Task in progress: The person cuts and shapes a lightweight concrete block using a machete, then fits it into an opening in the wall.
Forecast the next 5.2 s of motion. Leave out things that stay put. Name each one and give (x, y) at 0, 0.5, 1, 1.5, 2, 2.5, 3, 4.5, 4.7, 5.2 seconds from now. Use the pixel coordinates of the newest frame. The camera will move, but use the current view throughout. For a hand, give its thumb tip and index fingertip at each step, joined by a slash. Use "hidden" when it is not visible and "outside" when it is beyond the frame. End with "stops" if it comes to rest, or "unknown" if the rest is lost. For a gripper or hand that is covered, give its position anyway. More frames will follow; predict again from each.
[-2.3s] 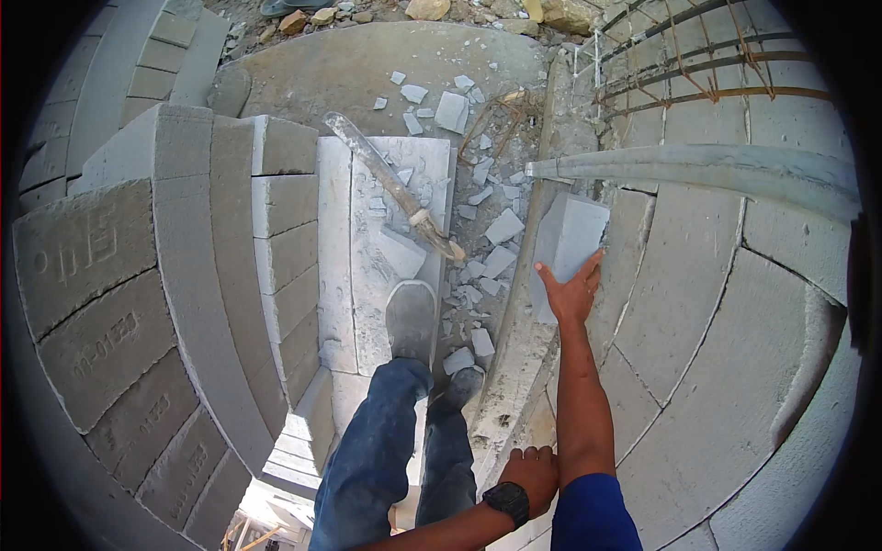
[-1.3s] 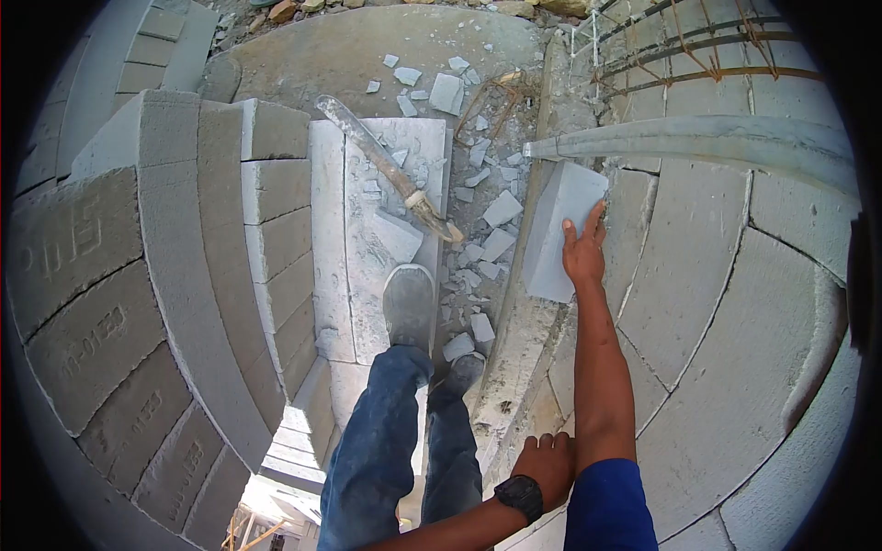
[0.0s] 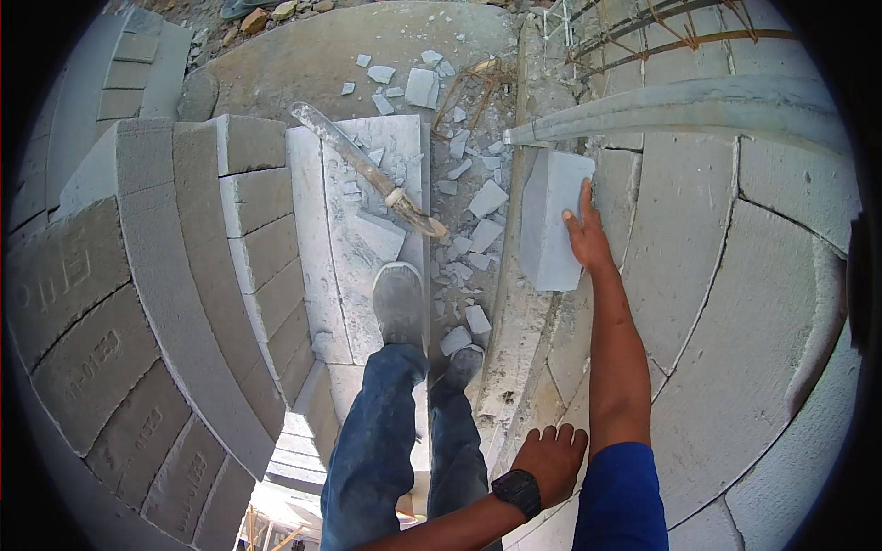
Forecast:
cut light-grey concrete block: (554, 220) (555, 220) (556, 219) (555, 219) (556, 218) (554, 219) (555, 222) (332, 291) (309, 239) (291, 185)
left hand: (570, 465)/(576, 434) (573, 463)/(579, 429) (574, 463)/(578, 430) (577, 465)/(579, 431) (573, 461)/(577, 429) (552, 455)/(559, 427) (558, 463)/(562, 431) (321, 404)/(278, 367) (298, 378)/(264, 350) (287, 341)/(215, 308)
right hand: (566, 210)/(588, 180) (568, 210)/(590, 180) (569, 211)/(591, 181) (568, 210)/(590, 182) (567, 211)/(592, 181) (547, 222)/(596, 187) (542, 226)/(601, 191) (327, 363)/(380, 296) (300, 311)/(327, 265) (389, 243)/(409, 218)

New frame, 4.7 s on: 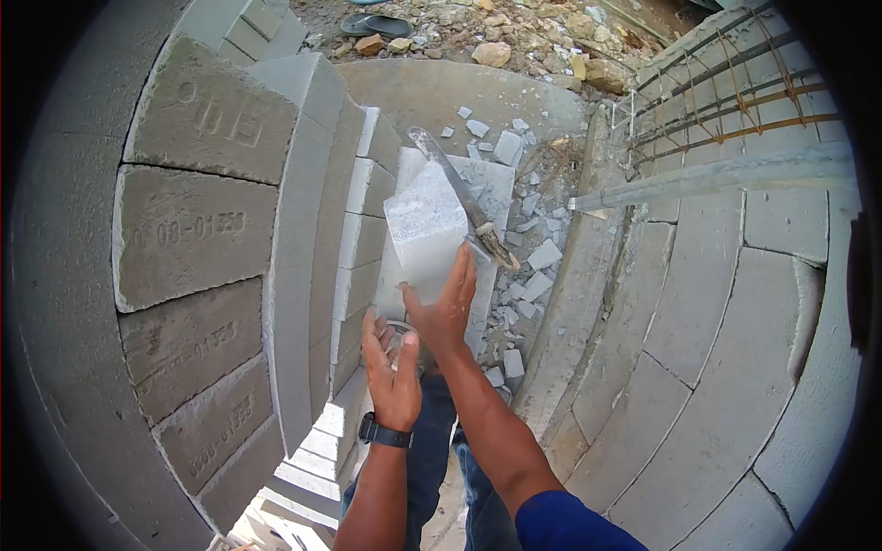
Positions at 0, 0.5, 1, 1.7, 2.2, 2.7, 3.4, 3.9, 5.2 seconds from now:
cut light-grey concrete block: (427, 234) (424, 190) stops
machete: (464, 197) (464, 197) (464, 197) (510, 206) (537, 224) (527, 222) (503, 238) (519, 294) (628, 324)
left hand: (410, 336)/(368, 312) (417, 297)/(357, 247) (448, 300)/(405, 259) (473, 318)/(450, 289) (505, 357)/(481, 322) (506, 367)/(480, 328) (470, 343)/(439, 309) (474, 338)/(441, 305) (545, 422)/(526, 381)
right hand: (410, 288)/(462, 249) (486, 259)/(505, 243) (432, 195)/(463, 181) (496, 256)/(508, 247) (505, 266)/(509, 258) (494, 261)/(508, 254) (517, 301)/(535, 299) (525, 381)/(538, 380) (618, 336)/(615, 334)

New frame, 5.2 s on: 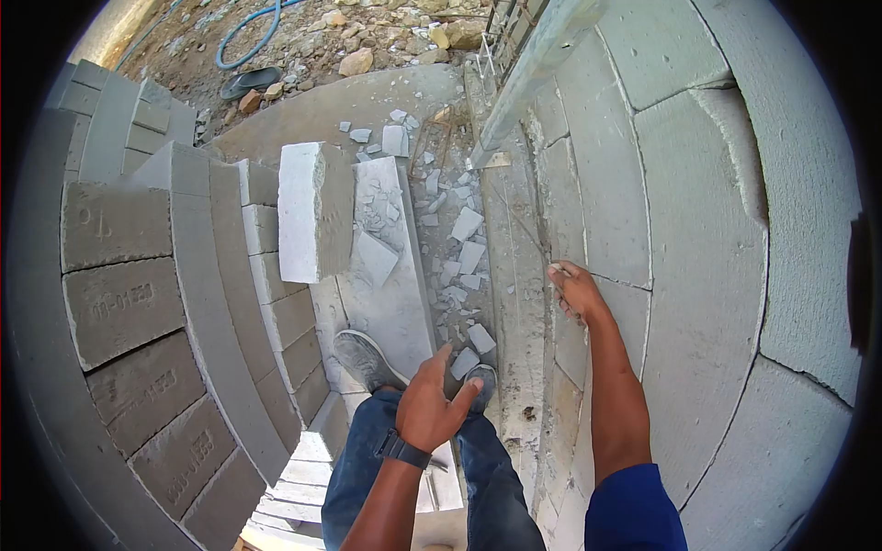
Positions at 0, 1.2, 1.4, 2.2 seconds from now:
machete: (540, 251) (543, 356) (548, 356) (544, 347)
right hand: (549, 269)/(550, 269) (551, 389)/(548, 387) stops

